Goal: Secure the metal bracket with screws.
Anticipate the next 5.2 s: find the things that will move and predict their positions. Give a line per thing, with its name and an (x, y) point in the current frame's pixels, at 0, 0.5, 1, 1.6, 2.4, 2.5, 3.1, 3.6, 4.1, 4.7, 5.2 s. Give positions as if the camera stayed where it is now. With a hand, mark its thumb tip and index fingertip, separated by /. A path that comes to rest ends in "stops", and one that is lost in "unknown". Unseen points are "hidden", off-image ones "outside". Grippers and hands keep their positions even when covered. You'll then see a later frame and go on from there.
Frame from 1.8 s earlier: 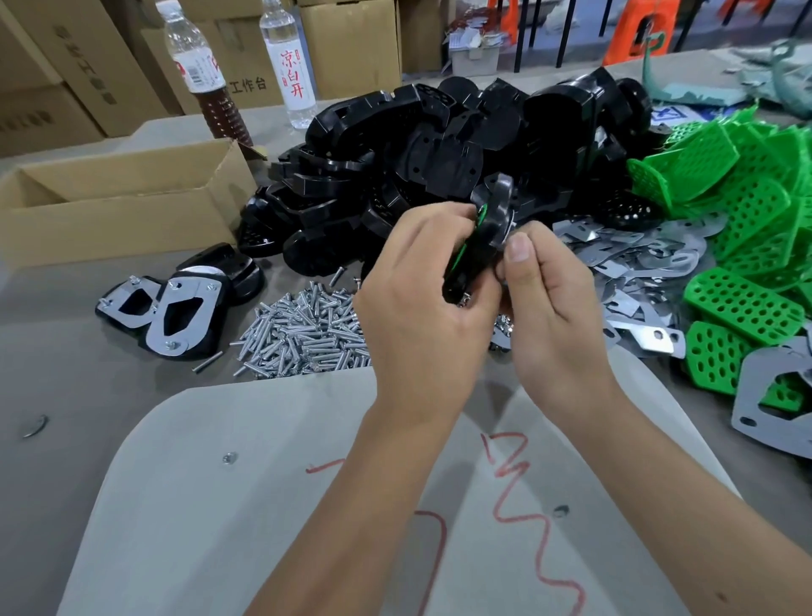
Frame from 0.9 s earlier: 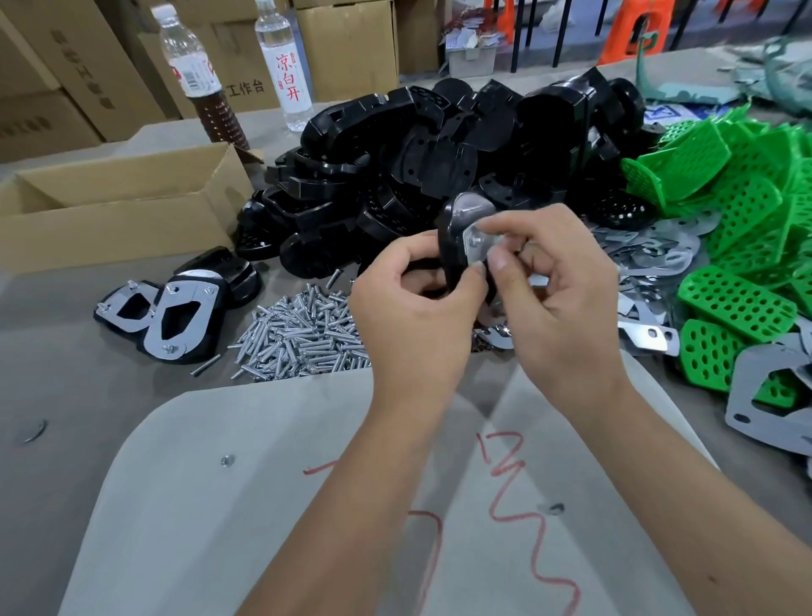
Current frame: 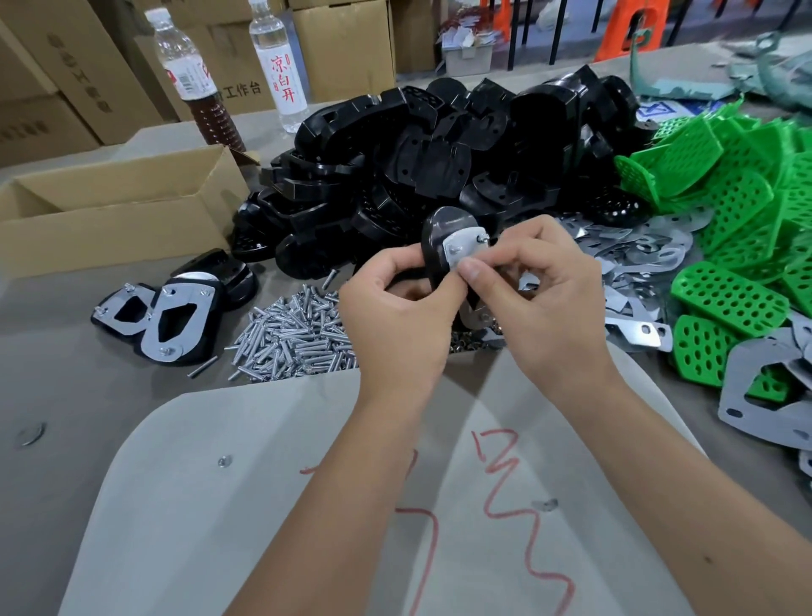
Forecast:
black pedal assembly with metal bracket: (457, 257) (462, 249) (451, 261) (461, 266) (466, 279) (465, 279) (474, 280) (468, 288) (482, 267) (479, 242) (436, 241)
left hand: (463, 267)/(444, 256) (472, 261)/(462, 238) (449, 269)/(426, 261) (467, 270)/(440, 268) (461, 269)/(452, 267) (462, 268)/(448, 270) (470, 275)/(456, 273) (464, 281)/(448, 278) (493, 271)/(458, 266) (480, 294)/(471, 288) (450, 275)/(429, 288)
right hand: (469, 263)/(467, 257) (494, 244)/(488, 262) (486, 256)/(486, 253) (496, 252)/(497, 248) (475, 265)/(473, 226) (474, 264)/(477, 228) (491, 248)/(507, 238) (487, 260)/(490, 247) (505, 230)/(495, 233) (544, 191)/(519, 223) (467, 275)/(463, 255)

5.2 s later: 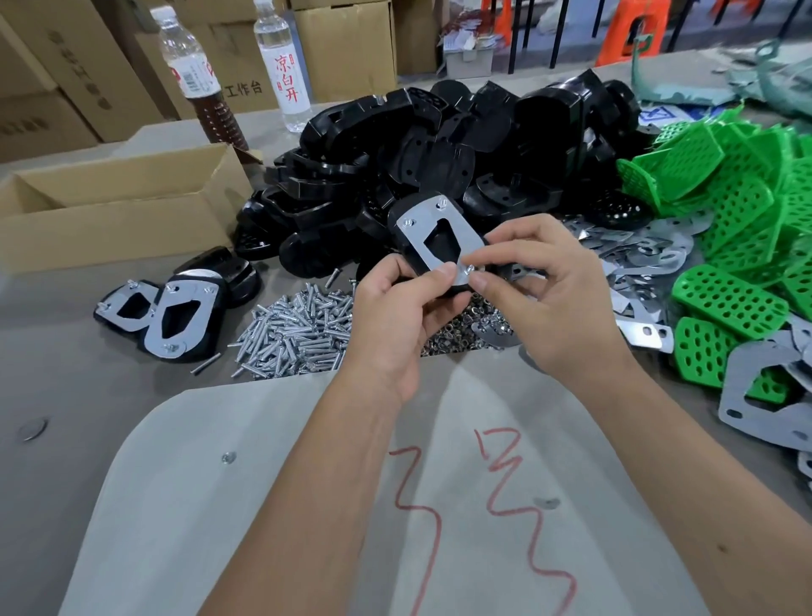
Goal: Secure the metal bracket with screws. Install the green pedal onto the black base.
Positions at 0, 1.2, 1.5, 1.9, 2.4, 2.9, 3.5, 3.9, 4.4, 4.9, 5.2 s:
black pedal assembly with metal bracket: (439, 241) (377, 245) (148, 349) (101, 366) (40, 387) stops
black plastic pedal base: hidden hidden hidden hidden hidden (454, 256) (500, 223) (523, 289) (558, 279) (618, 282) (589, 267)
left hand: (454, 275)/(434, 287) (321, 231)/(338, 253) (82, 367)/(60, 362) outside (279, 272)/(288, 253) (401, 276)/(411, 259) (432, 238)/(447, 232) (459, 246)/(467, 260) (554, 243)/(534, 260) (610, 257)/(612, 247) (562, 241)/(566, 250)
right hand: (471, 275)/(467, 255) (376, 271)/(374, 289) (129, 336)/(138, 342) (78, 342)/(58, 346) (334, 241)/(322, 246) (434, 285)/(454, 226) (564, 207)/(517, 214) (540, 219)/(526, 268) (620, 191)/(600, 258) (666, 314)/(693, 250) (741, 168)/(746, 177)

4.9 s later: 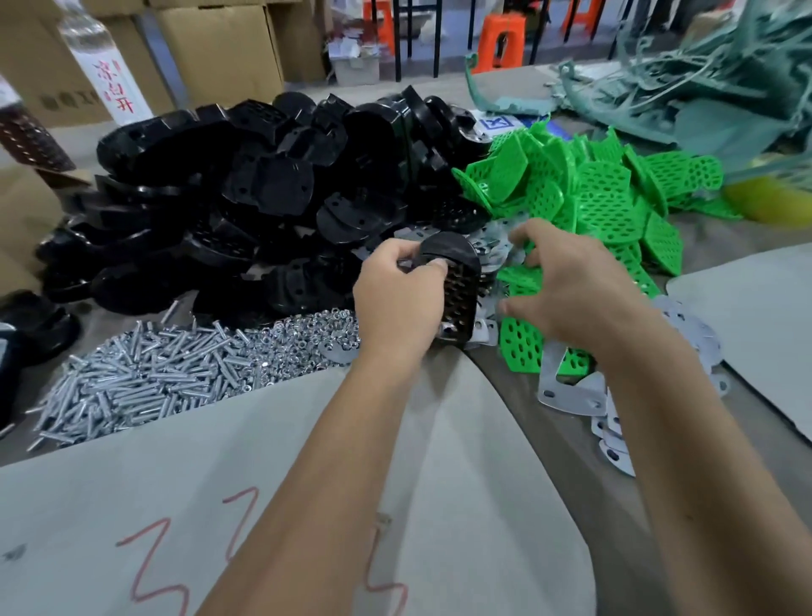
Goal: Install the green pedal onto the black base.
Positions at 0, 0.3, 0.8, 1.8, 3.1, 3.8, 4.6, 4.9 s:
black plastic pedal base: (448, 285) (420, 273) (243, 296) (263, 291) (270, 287) (258, 263) (262, 286) (275, 284)
green perforated pedal plate: hidden (516, 206) (304, 281) (334, 284) (347, 257) (291, 292) (279, 314) (289, 311)
left hand: (438, 262)/(438, 253) (393, 251)/(399, 259) (216, 270)/(221, 282) (231, 289)/(240, 260) (229, 280)/(242, 272) (227, 271)/(237, 264) (243, 271)/(239, 280) (257, 273)/(252, 276)
right hand: (496, 307)/(512, 248) (518, 176)/(527, 184) (311, 284)/(313, 263) (304, 251)/(326, 286) (345, 248)/(374, 203) (292, 283)/(327, 285) (274, 293)/(320, 311) (278, 299)/(318, 273)

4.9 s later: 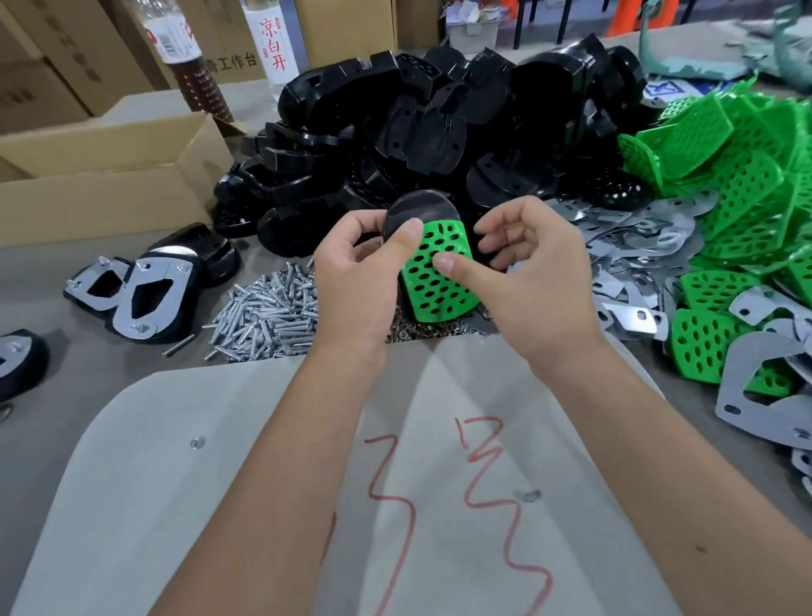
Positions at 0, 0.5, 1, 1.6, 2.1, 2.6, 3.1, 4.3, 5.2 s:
black plastic pedal base: (429, 241) (427, 244) (445, 242) (428, 264) (432, 263) (451, 279) (454, 287) (464, 297) (469, 323)
green perforated pedal plate: (439, 271) (439, 272) (457, 273) (438, 274) (439, 271) (464, 276) (457, 262) (465, 273) (467, 305)
left hand: (414, 228)/(408, 230) (417, 232)/(410, 235) (436, 234)/(427, 235) (381, 203)/(383, 267) (374, 197)/(375, 282) (447, 208)/(433, 275) (443, 236)/(441, 205) (456, 225)/(453, 229) (443, 185)/(420, 272)
right hand: (434, 256)/(475, 235) (441, 263)/(460, 210) (478, 220)/(461, 244) (458, 213)/(476, 266) (471, 192)/(499, 276) (479, 192)/(497, 256) (487, 205)/(461, 202) (500, 212)/(461, 227) (530, 176)/(518, 277)

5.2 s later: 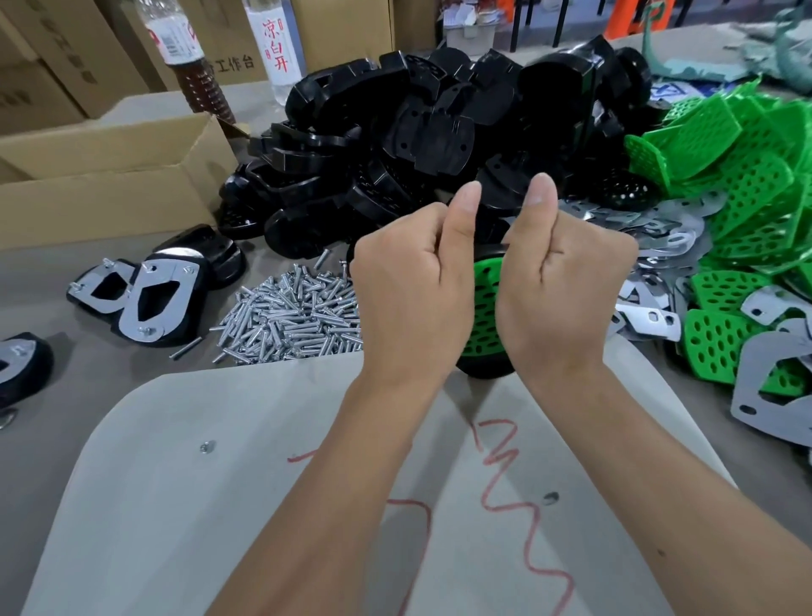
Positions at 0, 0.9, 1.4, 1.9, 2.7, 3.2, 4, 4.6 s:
black plastic pedal base: (485, 324) (517, 322) (496, 304) (497, 304) (457, 300) (394, 249) (410, 265) (448, 241)
green perforated pedal plate: (483, 306) (513, 300) (489, 282) (490, 284) (453, 299) (383, 256) (405, 294) (443, 256)
left hand: (459, 184)/(435, 272) (494, 246)/(483, 278) (460, 225)/(455, 266) (458, 234)/(454, 271) (396, 184)/(398, 277) (279, 222)/(338, 265) (356, 181)/(366, 273) (451, 280)/(454, 265)
right hand: (547, 176)/(534, 277) (541, 172)/(509, 255) (479, 217)/(467, 249) (485, 209)/(471, 246) (454, 208)/(497, 281) (425, 262)/(428, 257) (432, 273)/(412, 263) (488, 227)/(461, 211)

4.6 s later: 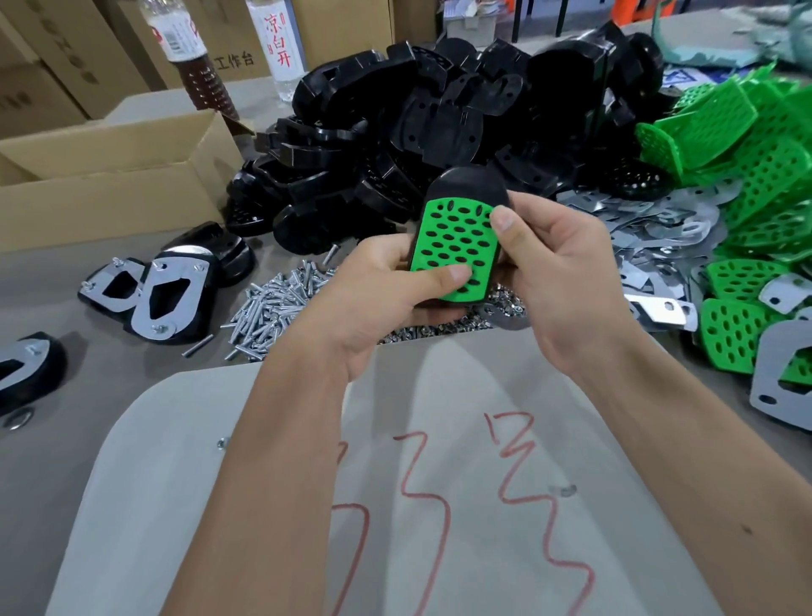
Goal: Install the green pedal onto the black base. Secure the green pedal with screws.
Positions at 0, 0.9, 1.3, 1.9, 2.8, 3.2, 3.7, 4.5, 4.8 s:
black plastic pedal base: (459, 234) (490, 215) (470, 222) (383, 212) (355, 221) (360, 224) (363, 218) (448, 246) (453, 260)
green perforated pedal plate: (454, 249) (489, 230) (471, 237) (390, 227) (363, 236) (368, 238) (374, 232) (452, 262) (457, 273)
left hand: (463, 273)/(465, 258) (460, 271)/(477, 243) (458, 253)/(465, 246) (408, 252)/(390, 225) (349, 222)/(332, 218) (350, 215)/(333, 218) (353, 213)/(335, 222) (429, 225)/(417, 230) (442, 237)/(425, 233)
right hand: (500, 219)/(473, 204) (517, 219)/(498, 192) (497, 226)/(504, 189) (469, 287)/(471, 275) (413, 305)/(410, 299) (437, 269)/(432, 272) (408, 290)/(412, 285) (504, 220)/(498, 216) (498, 227)/(492, 229)

